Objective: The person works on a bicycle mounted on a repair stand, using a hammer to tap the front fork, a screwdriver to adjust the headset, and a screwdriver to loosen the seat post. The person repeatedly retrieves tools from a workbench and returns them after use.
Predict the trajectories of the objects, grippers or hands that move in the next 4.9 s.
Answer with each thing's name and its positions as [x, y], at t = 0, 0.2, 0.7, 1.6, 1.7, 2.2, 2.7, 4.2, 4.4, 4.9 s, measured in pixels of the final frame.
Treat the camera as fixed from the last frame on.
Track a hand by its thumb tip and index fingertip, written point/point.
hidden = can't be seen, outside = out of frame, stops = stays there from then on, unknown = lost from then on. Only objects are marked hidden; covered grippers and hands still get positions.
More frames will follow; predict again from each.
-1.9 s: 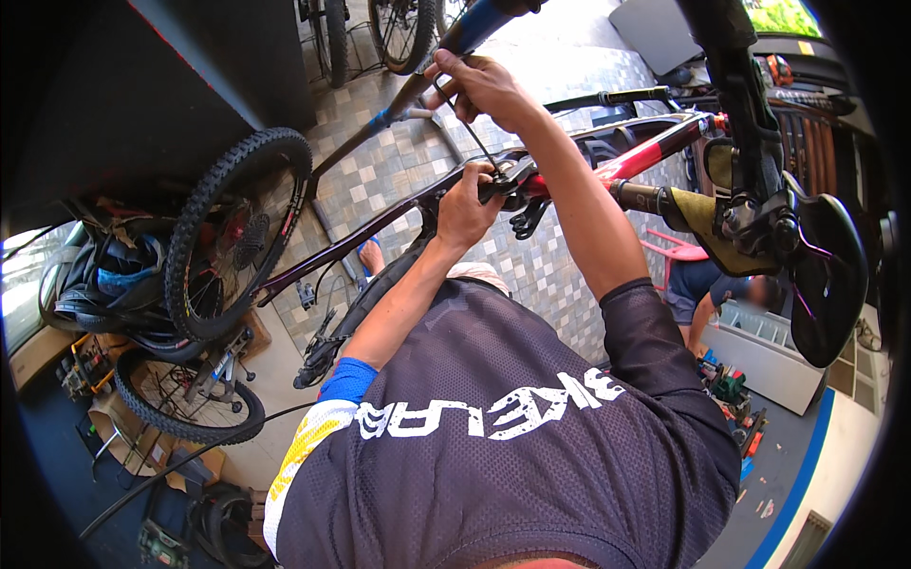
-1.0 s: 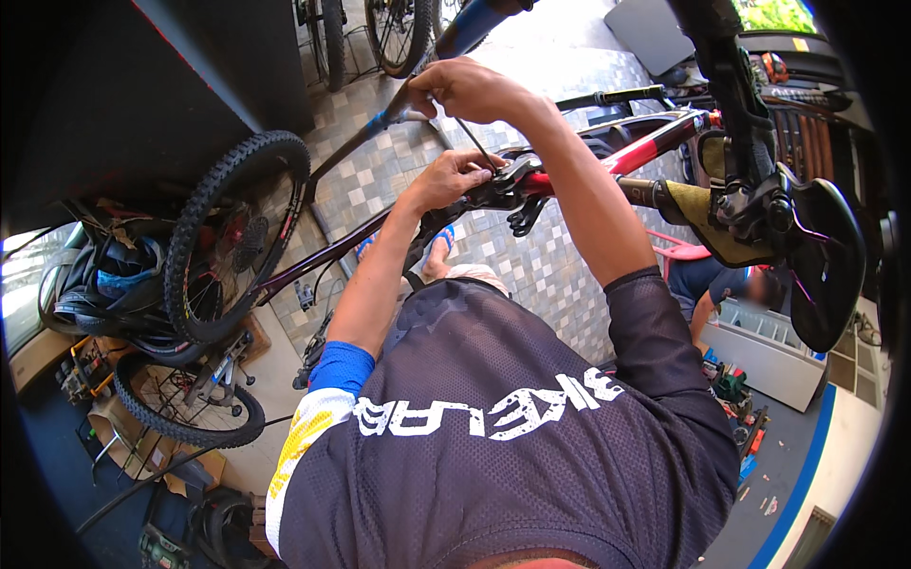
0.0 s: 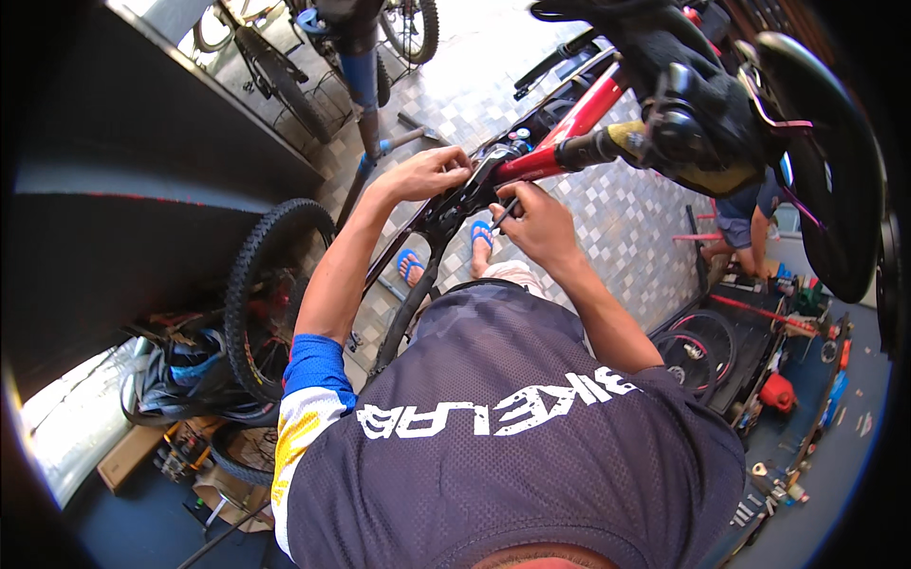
long L-shaped hex key: [507, 213] [558, 238] [552, 232] stops
red and black bicycle frame: [505, 168] [505, 170] [471, 187] [499, 171] stops
left hand: [467, 169]/[462, 173] [461, 174]/[452, 174] [452, 183]/[458, 178] [451, 181]/[455, 178] [450, 182]/[456, 178] [453, 183]/[460, 178] [454, 183]/[462, 177] [463, 178]/[457, 178] stops
right hand: [494, 212]/[504, 196] [477, 217]/[489, 196] [476, 208]/[486, 194] stops

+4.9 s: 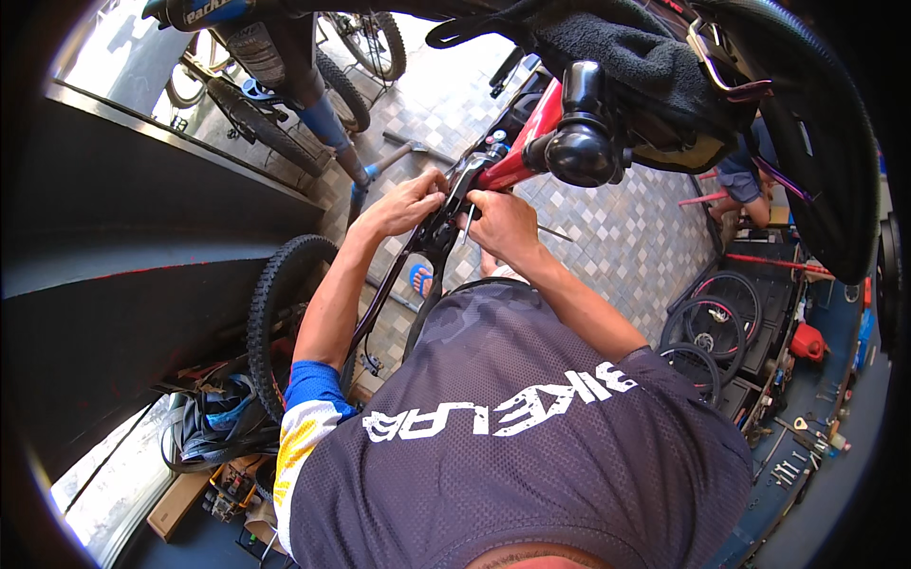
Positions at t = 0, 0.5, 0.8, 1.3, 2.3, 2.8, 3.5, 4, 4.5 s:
long L-shaped hex key: [545, 230] [544, 229] [545, 229] [544, 228] [543, 231] [543, 229] [483, 221] [510, 251] [507, 252]
small black pivot bolt: hidden hidden hidden [424, 192] [425, 205] [427, 204] [465, 247] hidden hidden
left hand: [443, 190]/[440, 194] [444, 188]/[441, 190] [442, 197]/[440, 194] [425, 173]/[433, 191] [435, 210]/[446, 199] [435, 210]/[444, 201] [452, 224]/[458, 213] [441, 204]/[454, 195] [438, 204]/[448, 204]
right hand: [462, 217]/[469, 208] [460, 216]/[467, 208] [461, 215]/[469, 208] [461, 215]/[469, 207] [457, 219]/[465, 204] [457, 215]/[464, 203] [468, 217]/[470, 201] [495, 246]/[476, 218] [493, 242]/[478, 216]

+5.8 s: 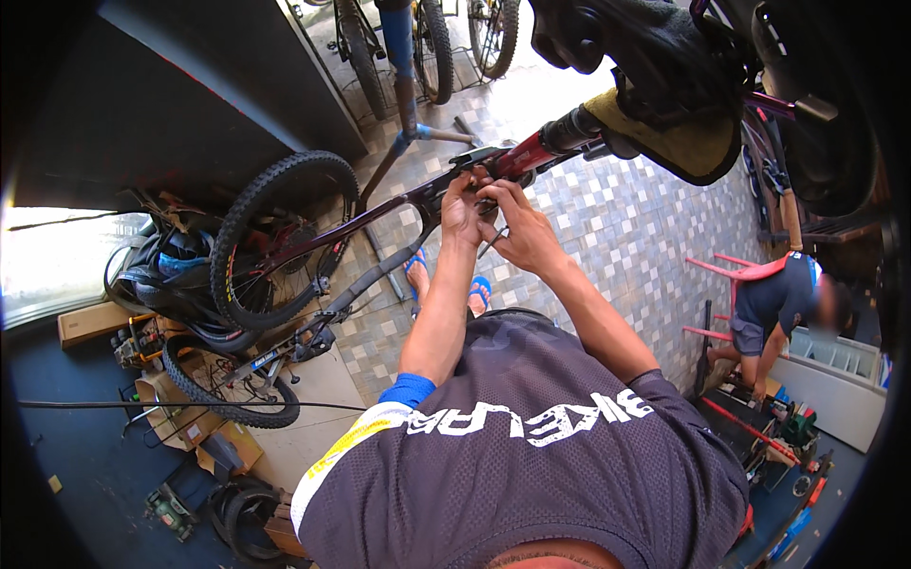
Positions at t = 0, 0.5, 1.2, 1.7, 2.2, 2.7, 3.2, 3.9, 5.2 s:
long L-shaped hex key: [492, 242] [494, 241] [493, 241] [479, 114] [472, 123] [471, 133] [471, 114] [493, 206] [489, 212]
red and black bicycle frame: [510, 164] [510, 164] [511, 164] [503, 168] [494, 169] [493, 172] [500, 166] [513, 162] [502, 175]
left hand: [461, 173]/[471, 174] [464, 171]/[468, 174] [461, 171]/[472, 173] [467, 173]/[478, 169] [471, 179]/[481, 175] [473, 180]/[486, 176] [466, 212]/[473, 204] [471, 181]/[463, 173] [456, 195]/[440, 184]
right hand: [484, 225]/[484, 195] [486, 225]/[483, 195] [487, 228]/[481, 195] [478, 22]/[466, 32] [450, 55]/[446, 70] [432, 73]/[431, 87] [475, 42]/[475, 49] [486, 199]/[493, 178] [473, 209]/[481, 198]

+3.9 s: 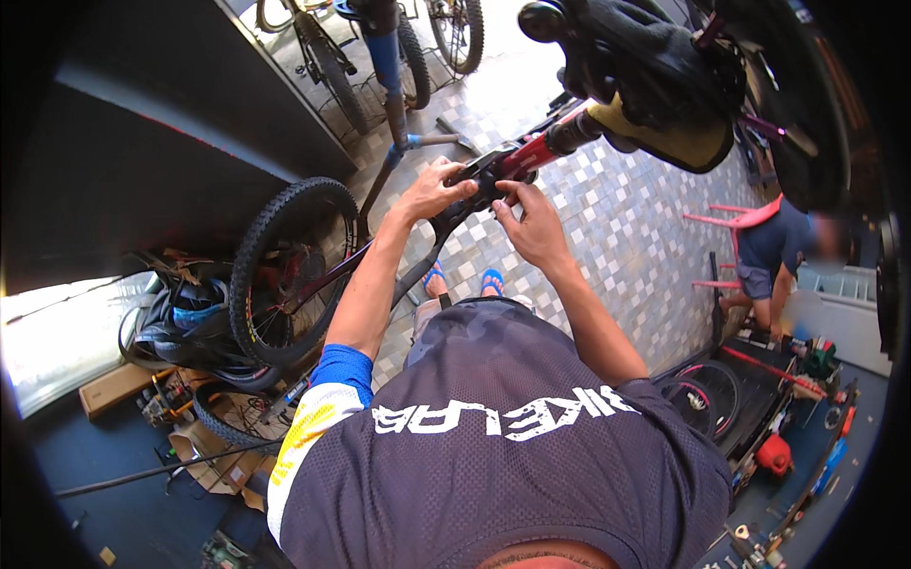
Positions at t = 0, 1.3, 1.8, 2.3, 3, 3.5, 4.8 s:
long L-shaped hex key: [504, 208] [500, 213] [528, 271] [597, 305] [612, 364] [599, 317] [626, 315]
left hand: [478, 187]/[466, 178] [466, 203]/[448, 194] [404, 240]/[384, 238] [388, 244]/[377, 234] [549, 307]/[541, 290] [581, 343]/[579, 337] [579, 294]/[586, 312]
right hand: [496, 202]/[499, 181] [485, 213]/[490, 201] [489, 207]/[488, 194] [579, 248]/[576, 237] [609, 362]/[609, 359] [599, 313]/[597, 313] [623, 324]/[623, 312]

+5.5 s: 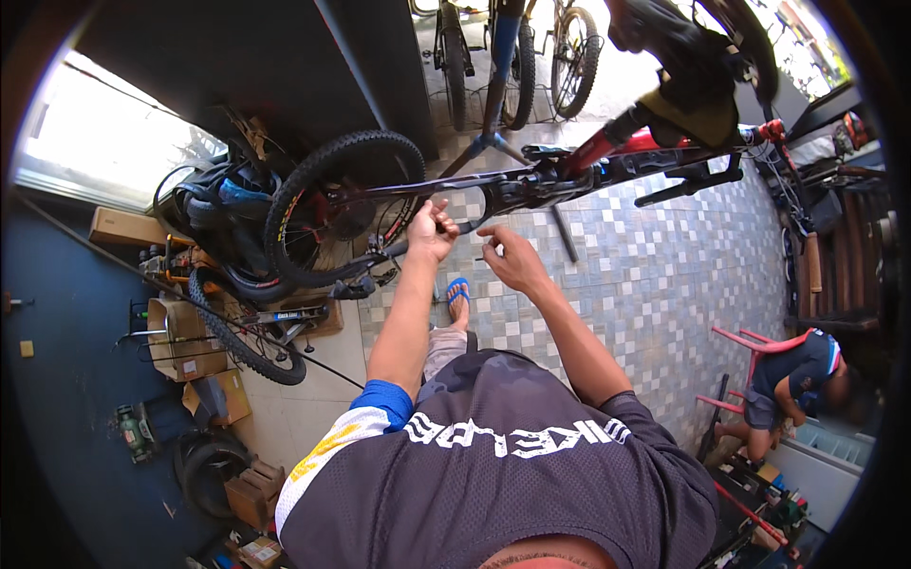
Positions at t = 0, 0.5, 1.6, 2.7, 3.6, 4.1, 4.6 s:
long L-shaped hex key: [487, 257] [527, 232] [514, 242] [522, 268] [509, 292] [392, 444] [320, 524]
red and black bicycle frame: [567, 171] [567, 171] [573, 175] [566, 176] [542, 156] stops
small black pivot bolt: [440, 225] [446, 216] [444, 228] hidden [365, 274] [380, 493] outside
left hand: [426, 198]/[444, 202] [432, 202]/[443, 198] [448, 209]/[460, 207] [484, 180]/[464, 170] [327, 251]/[372, 250] [357, 483]/[372, 492] outside
right hand: [488, 247]/[483, 234] [462, 220]/[450, 195] [507, 236]/[506, 236] [525, 259]/[522, 253] [500, 294]/[500, 289] [414, 435]/[413, 426] [322, 531]/[322, 526]

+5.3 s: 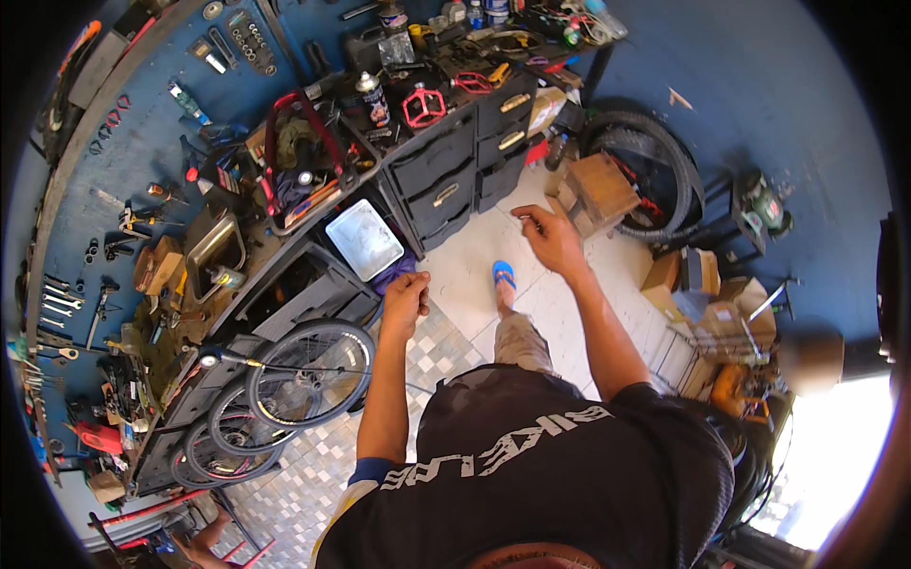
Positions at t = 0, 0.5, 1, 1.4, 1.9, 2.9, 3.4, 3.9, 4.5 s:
long L-shaped hex key: [532, 223] [542, 156] [530, 64] hidden hidden hidden hidden hidden hidden
claw hammer with black handle: [538, 71] [538, 71] [538, 71] [538, 71] [504, 69] [369, 348] [382, 487] [373, 523] outside
left hand: [428, 278]/[428, 280] [442, 77]/[444, 76] [441, 46]/[437, 48] [428, 94]/[427, 101] [409, 144]/[409, 149] [525, 496]/[522, 497] [576, 535]/[575, 533] outside outside
right hand: [527, 219]/[517, 212] [536, 153]/[528, 152] [528, 64]/[520, 60] [456, 71]/[448, 65] [503, 77]/[510, 73] [359, 322]/[342, 310] [383, 469]/[370, 460] [378, 503]/[370, 495] outside/[435, 568]

